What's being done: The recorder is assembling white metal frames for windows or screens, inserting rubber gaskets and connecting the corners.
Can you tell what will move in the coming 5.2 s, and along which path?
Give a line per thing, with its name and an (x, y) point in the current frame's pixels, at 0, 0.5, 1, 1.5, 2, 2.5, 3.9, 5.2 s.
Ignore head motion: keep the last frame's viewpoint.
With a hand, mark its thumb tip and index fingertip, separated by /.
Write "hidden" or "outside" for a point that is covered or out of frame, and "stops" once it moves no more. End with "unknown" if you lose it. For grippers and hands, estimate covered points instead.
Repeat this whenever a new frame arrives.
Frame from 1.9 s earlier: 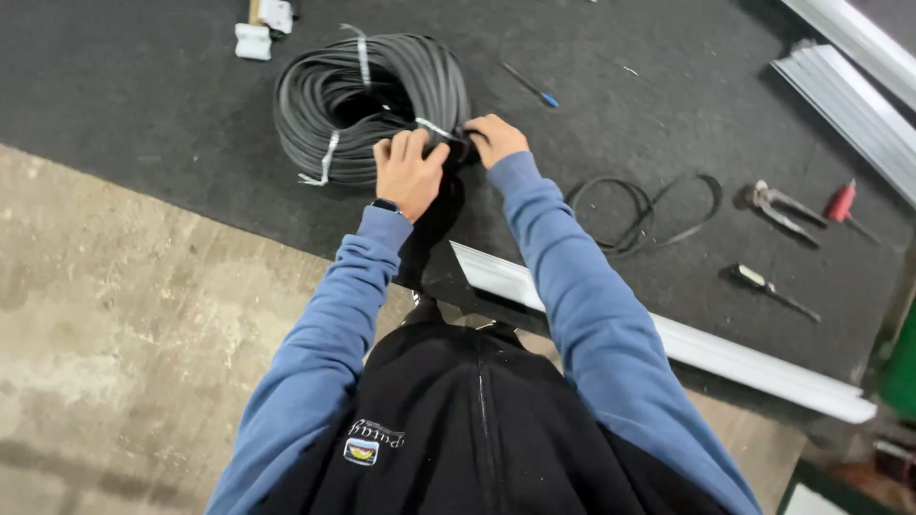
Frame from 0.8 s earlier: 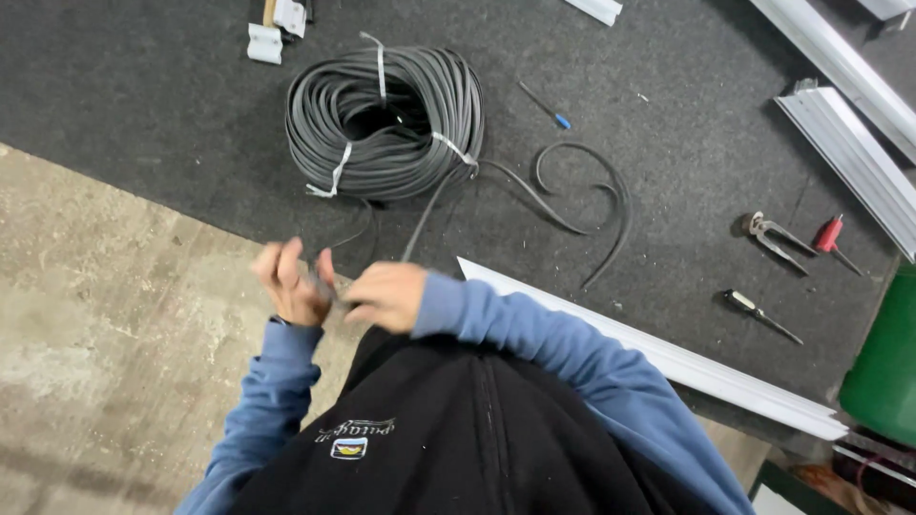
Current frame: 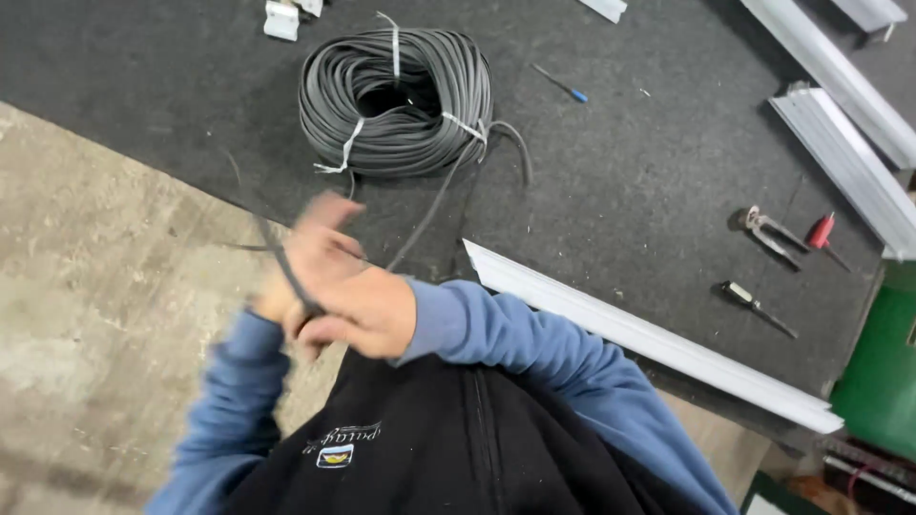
black rubber gasket strip: (298, 286) (230, 282) (425, 232) (431, 216) (481, 228) (446, 225) (385, 214) (383, 211)
left hand: (326, 250)/(340, 227) (110, 288)/(126, 278) (397, 193)/(405, 188) (354, 164)/(353, 154) (459, 236)/(461, 220) (427, 224)/(428, 221) (452, 242)/(451, 239) (455, 242)/(456, 236)
right hand: (316, 328)/(301, 326) (421, 286)/(419, 289) (464, 299)/(451, 283) (566, 309)/(570, 303) (563, 274)/(567, 268) (482, 237)/(479, 230) (472, 218)/(470, 214) (473, 218)/(471, 214)

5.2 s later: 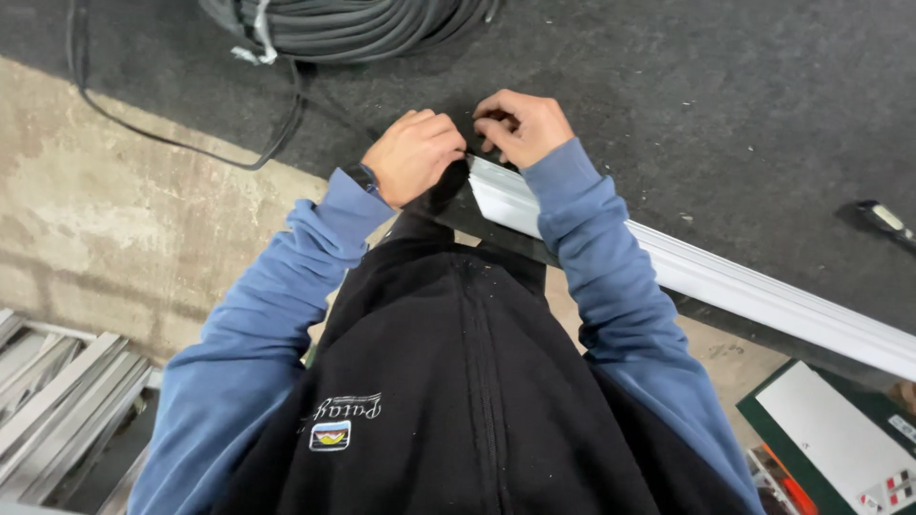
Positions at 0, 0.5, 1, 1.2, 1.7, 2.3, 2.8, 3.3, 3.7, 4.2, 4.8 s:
black rubber gasket strip: (351, 126) (360, 120) (491, 155) (495, 160) (500, 162) (486, 160) (444, 167) (432, 152) (426, 134) (424, 131) (411, 124)
screwdriver with black and cream handle: (899, 229) (899, 229) (899, 229) (899, 229) (899, 229) (891, 222) (818, 317) (549, 256) (537, 221) (543, 234) (541, 232)
left hand: (456, 161)/(456, 153) (463, 141)/(465, 132) (475, 154)/(475, 145) (473, 160)/(474, 150) (470, 163)/(478, 157) (459, 157)/(502, 169) (464, 171)/(511, 187) (444, 146)/(511, 172) (446, 139)/(519, 171) (451, 139)/(529, 169) (446, 135)/(535, 171)
right hand: (481, 124)/(478, 116) (480, 140)/(481, 122) (528, 171)/(526, 163) (529, 175)/(531, 168) (521, 174)/(534, 166) (864, 187)/(889, 165) outside (624, 326)/(617, 279) (613, 252)/(629, 260) (619, 261)/(629, 269) (624, 257)/(629, 263)

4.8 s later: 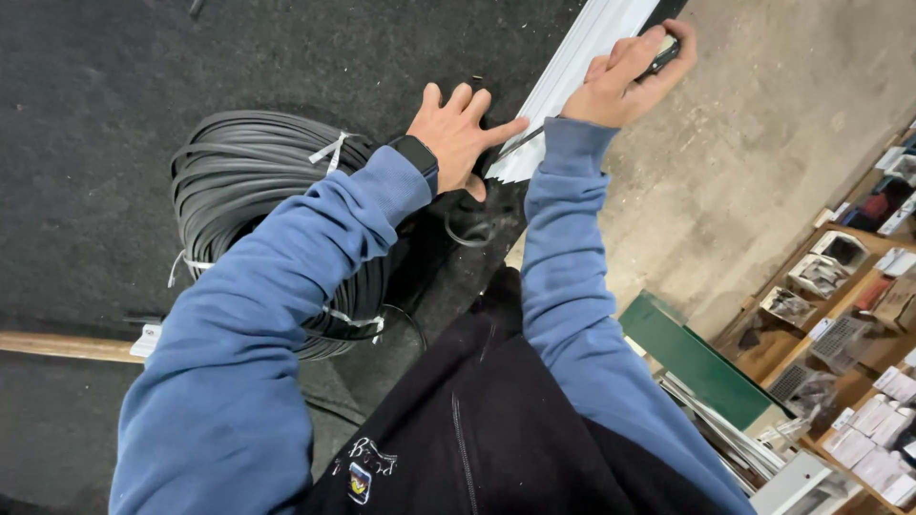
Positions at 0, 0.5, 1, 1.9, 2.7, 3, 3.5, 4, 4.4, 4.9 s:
black rubber gasket strip: (461, 232) (457, 230) (458, 227) (465, 219) (467, 207) (466, 210) (466, 205) (439, 248) (431, 263) (432, 264)
screwdriver with black and cream handle: (587, 103) (604, 73) (599, 101) (587, 167) (530, 214) (516, 213) (504, 222) (509, 222) (507, 223) (494, 235)
left hand: (474, 199)/(529, 121) (472, 196)/(524, 107) (475, 200)/(512, 98) (483, 184)/(513, 128) (490, 167)/(526, 114) (489, 170)/(527, 119) (486, 174)/(525, 116) (485, 163)/(519, 121) (488, 166)/(519, 122) (490, 176)/(521, 117)
right hand: (658, 38)/(668, 28) (682, 3)/outside unknown

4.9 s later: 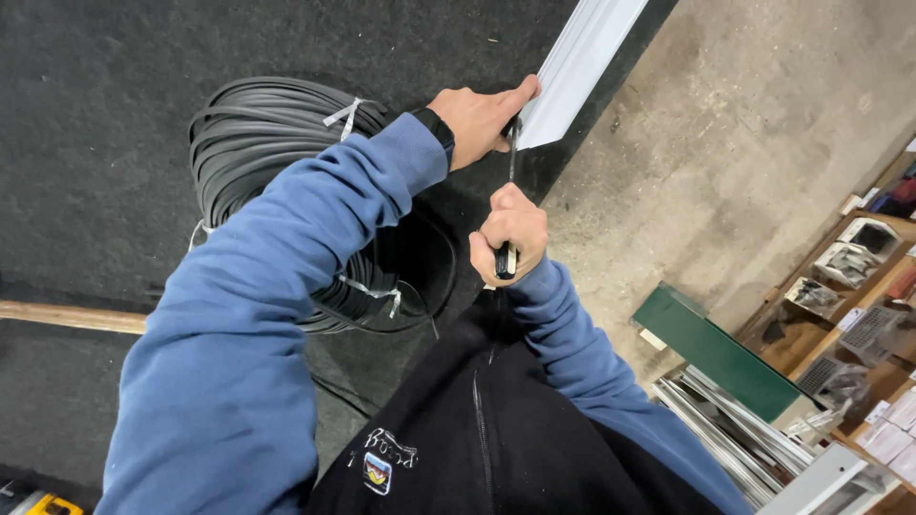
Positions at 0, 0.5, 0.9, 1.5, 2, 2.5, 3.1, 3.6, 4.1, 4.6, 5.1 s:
black rubber gasket strip: (447, 236) (456, 176) (443, 195) (477, 155) (477, 205) (474, 206) (493, 167) (527, 112) (570, 36) outside outside
white mitred metal frame profile: (601, 26) (601, 26) (601, 26) (601, 26) (601, 26) (601, 26) outside outside outside outside outside
screwdriver with black and cream handle: (510, 197) (495, 222) (473, 239) outside outside stops
left hand: (504, 143)/(535, 78) (491, 164)/(535, 81) (468, 188)/(541, 85) (477, 177)/(470, 161) (442, 292)/(431, 288) unknown
right hand: (477, 230)/(498, 241) (463, 261)/(486, 271) (441, 287)/(464, 297) (460, 86)/(467, 53) (546, 103)/(539, 96) (549, 85)/(541, 76) (545, 82)/(533, 72) (573, 47)/(564, 33) outside outside outside

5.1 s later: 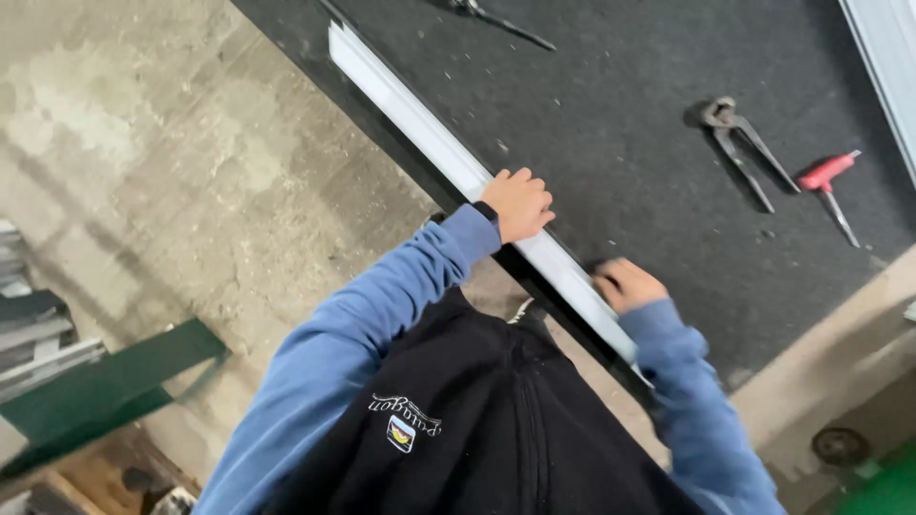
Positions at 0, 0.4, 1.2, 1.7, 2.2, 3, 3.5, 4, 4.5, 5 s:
black rubber gasket strip: (465, 147) (489, 182) (573, 256) (461, 209) (521, 200) (552, 203) (580, 236) (585, 228) (668, 332) (659, 335)
white mitred metal frame profile: (487, 193) (511, 225) (583, 269) (491, 281) (552, 253) (552, 226) (595, 236) (618, 237) (651, 281) (641, 277)
left hand: (550, 213)/(537, 211) (564, 235)/(546, 234) (550, 225)/(541, 223) (424, 184)/(410, 186) (582, 239)/(564, 238) (601, 264)/(591, 250) (638, 312)/(635, 304) (662, 332)/(659, 325) (696, 371)/(697, 366) (706, 383)/(707, 379)
right hand: (596, 280)/(598, 275) (583, 285)/(590, 282) (660, 360)/(666, 357) (647, 299)/(654, 294) (663, 347)/(669, 344) (698, 390)/(699, 374) (649, 361)/(683, 342) (652, 360)/(680, 344) (637, 350)/(655, 340) (634, 344)/(648, 331)

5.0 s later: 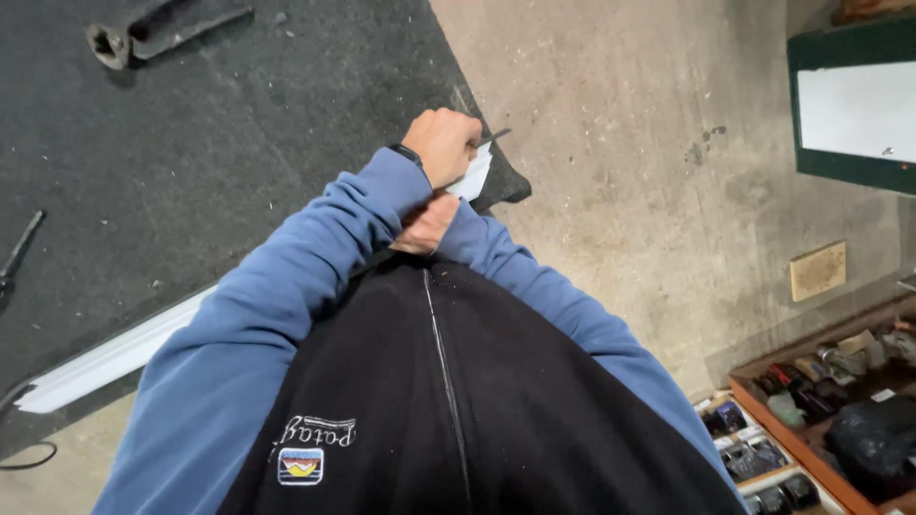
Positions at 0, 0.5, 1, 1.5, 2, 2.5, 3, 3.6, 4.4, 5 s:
black rubber gasket strip: (394, 193) (344, 217) (430, 237) (257, 262) (262, 261) (237, 248) hidden hidden hidden hidden
white mitred metal frame profile: (236, 290) (293, 241) (440, 282) (231, 295) (247, 292) (225, 271) (201, 293) (230, 272) (179, 313) (210, 317)
steel pincers: (160, 30) (160, 30) (160, 30) (160, 30) (160, 30) (160, 30) (160, 30) (160, 30) (160, 30) (216, 114)
left hand: (469, 152)/(468, 146) (324, 212)/(329, 205) (323, 180)/(327, 175) (129, 309)/(136, 299) (223, 292)/(220, 278) (213, 310)/(189, 278) (217, 316)/(201, 304) (243, 291)/(228, 258) (253, 303)/(240, 272) (314, 289)/(265, 303)
right hand: (387, 234)/(375, 216) (432, 281)/(440, 253) (636, 389)/(647, 383) (410, 220)/(413, 211) (353, 258)/(342, 222) (341, 223)/(325, 219) (383, 232)/(387, 221) (473, 170)/(461, 170) (268, 105)/(240, 77) (292, 131)/(229, 85)

